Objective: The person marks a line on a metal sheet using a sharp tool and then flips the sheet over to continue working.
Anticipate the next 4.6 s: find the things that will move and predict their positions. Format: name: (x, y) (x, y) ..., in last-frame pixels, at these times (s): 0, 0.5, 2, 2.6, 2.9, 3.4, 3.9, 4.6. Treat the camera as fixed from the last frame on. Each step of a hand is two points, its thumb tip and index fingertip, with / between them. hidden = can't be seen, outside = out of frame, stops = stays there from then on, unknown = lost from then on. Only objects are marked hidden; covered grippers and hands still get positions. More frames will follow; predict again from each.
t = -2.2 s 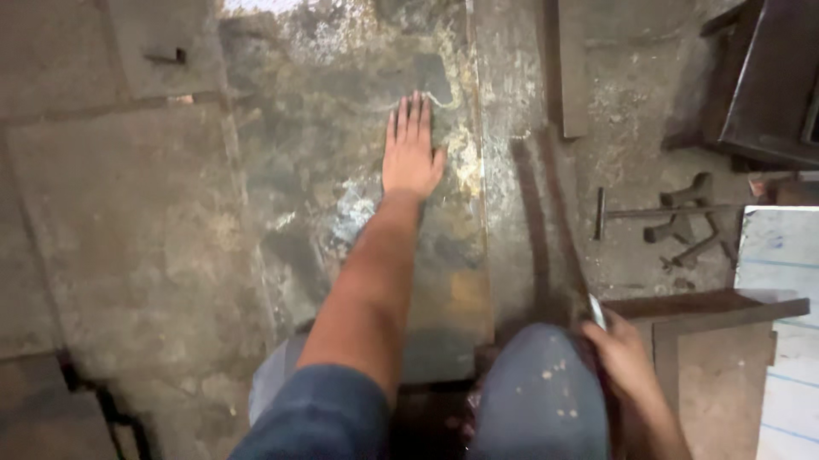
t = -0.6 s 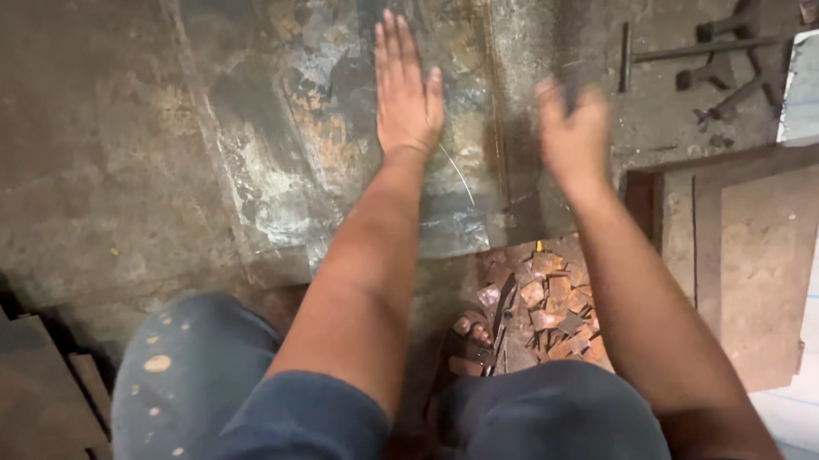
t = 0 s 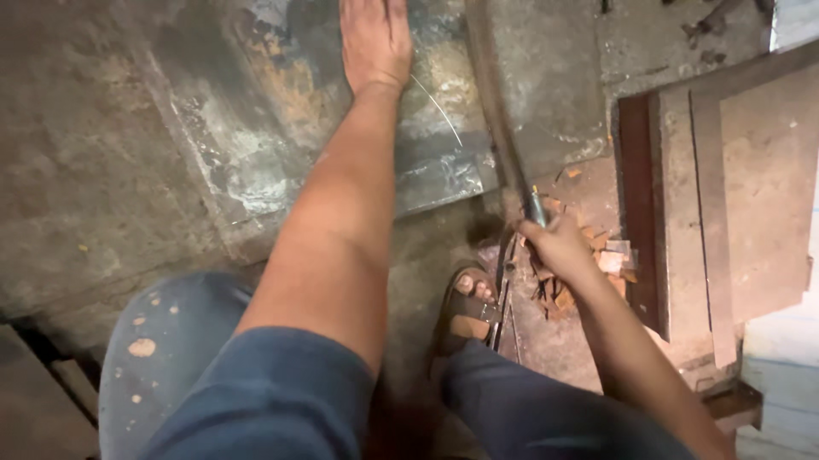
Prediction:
long curved flat metal bar with handle: (496, 115) (619, 175) (598, 176) (485, 178) (580, 140) (601, 247) (581, 289) (507, 330)
left hand: outside (489, 120)/(476, 53) (422, 103)/(396, 50) (415, 104)/(386, 51) (412, 101)/(382, 49) (444, 120)/(430, 58) (483, 129)/(479, 67) (353, 305)/(337, 269)
right hand: (523, 214)/(531, 234) (582, 261)/(583, 265) (571, 244)/(573, 245) (516, 238)/(526, 239) (542, 169)/(550, 163) (553, 314)/(546, 319) (552, 337)/(554, 339) (495, 294)/(492, 282)

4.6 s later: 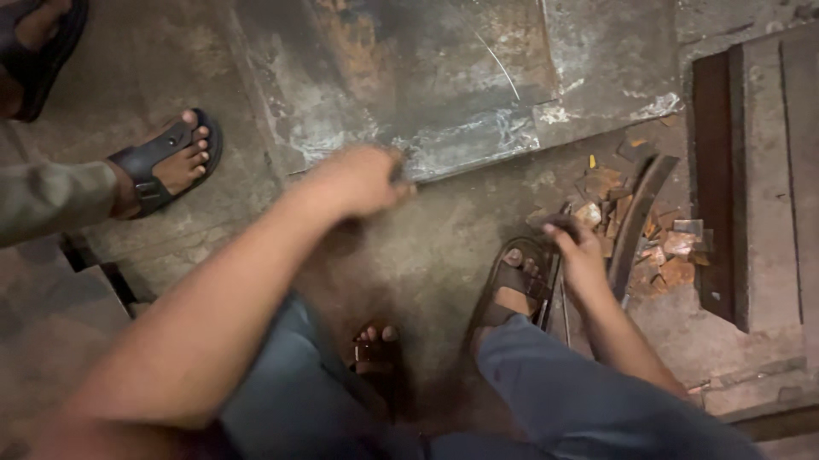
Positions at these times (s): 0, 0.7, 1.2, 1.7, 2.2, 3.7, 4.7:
large rusty metal sheet with notched corners: (403, 70) (401, 26) outside outside outside (579, 7) outside
left hand: (413, 194)/(398, 167) (316, 124)/(275, 108) (264, 102)/(254, 119) (283, 125)/(282, 136) (214, 21)/(238, 29) outside/(423, 28) outside
right hand: (550, 228)/(547, 220) (482, 159)/(462, 158) (482, 129)/(457, 137) (514, 108)/(501, 119) (522, 99)/(511, 109) (771, 59)/(760, 59) (642, 127)/(646, 126)

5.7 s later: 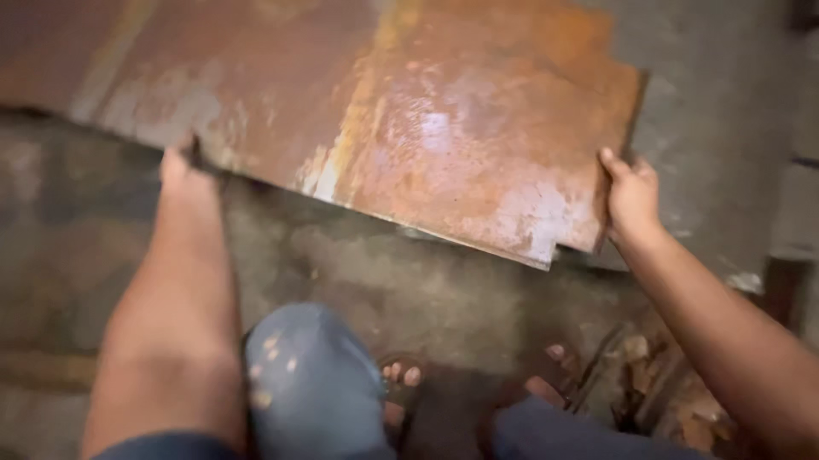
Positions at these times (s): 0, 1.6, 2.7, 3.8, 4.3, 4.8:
large rusty metal sheet with notched corners: (346, 102) (561, 72) outside stops
long curved flat metal bar with handle: (663, 399) (663, 399) (718, 344) (698, 95) (716, 119) outside
left hand: (195, 133)/(208, 122) (630, 98)/(621, 78) (630, 83)/(629, 37) (610, 108)/(610, 61) (599, 106)/(602, 61) (595, 111)/(598, 67)
right hand: (609, 154)/(606, 149) (723, 370)/(738, 372) (664, 400)/(643, 405) (664, 171)/(652, 178) (665, 194)/(656, 202) (776, 148)/(790, 158)

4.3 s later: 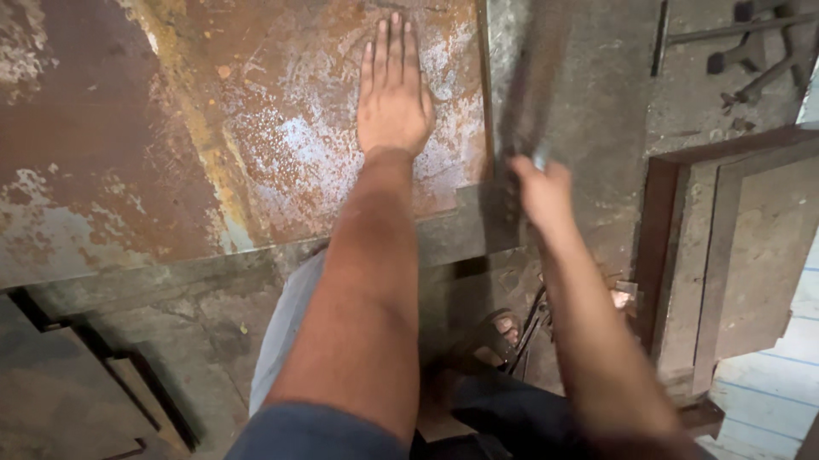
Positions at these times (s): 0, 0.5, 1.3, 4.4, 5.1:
long curved flat metal bar with handle: (540, 77) (662, 85) (514, 129) (515, 159) (506, 150)
right hand: (517, 160)/(513, 166) (599, 110)/(619, 113) (517, 224)/(524, 223) (498, 250)/(500, 246) (494, 250)/(500, 250)

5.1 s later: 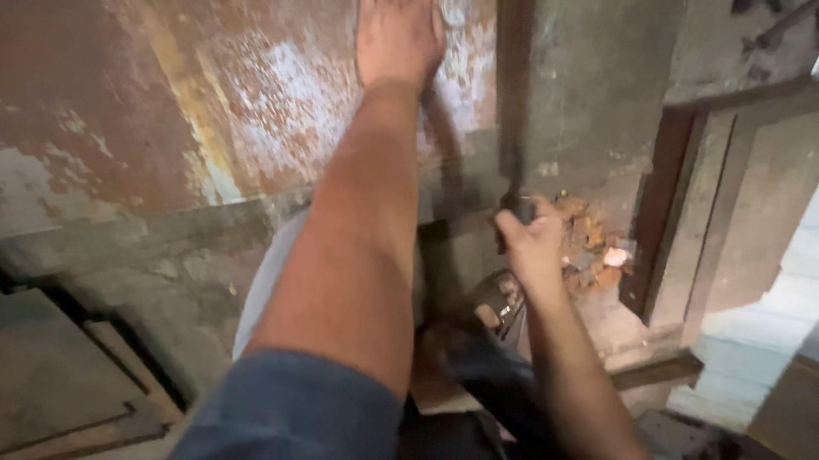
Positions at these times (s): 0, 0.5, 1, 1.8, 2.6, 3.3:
long curved flat metal bar with handle: (514, 102) (652, 93) (621, 76) (503, 47) (588, 14) (524, 33)
left hand: (433, 6)/(423, 9) (433, 16)/(423, 0) (432, 26)/(424, 18) (432, 12)/outside (437, 22)/outside (435, 8)/outside
right hand: (498, 213)/(504, 213) (579, 161)/(577, 173) (564, 142)/(560, 151) (509, 132)/(510, 147) (527, 106)/(530, 113) (519, 105)/(519, 119)

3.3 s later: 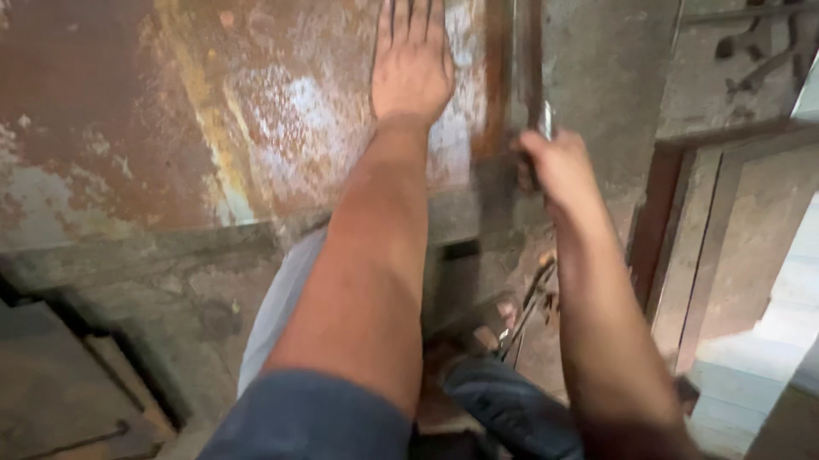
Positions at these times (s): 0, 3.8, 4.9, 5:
long curved flat metal bar with handle: (531, 64) (700, 256) (493, 85) (517, 104)
left hand: (447, 39)/outside (449, 27)/(428, 29) (416, 60)/outside (416, 57)/(395, 0)
right hand: (525, 131)/(525, 144) (716, 363)/(701, 363) (536, 190)/(526, 223) (548, 202)/(532, 233)

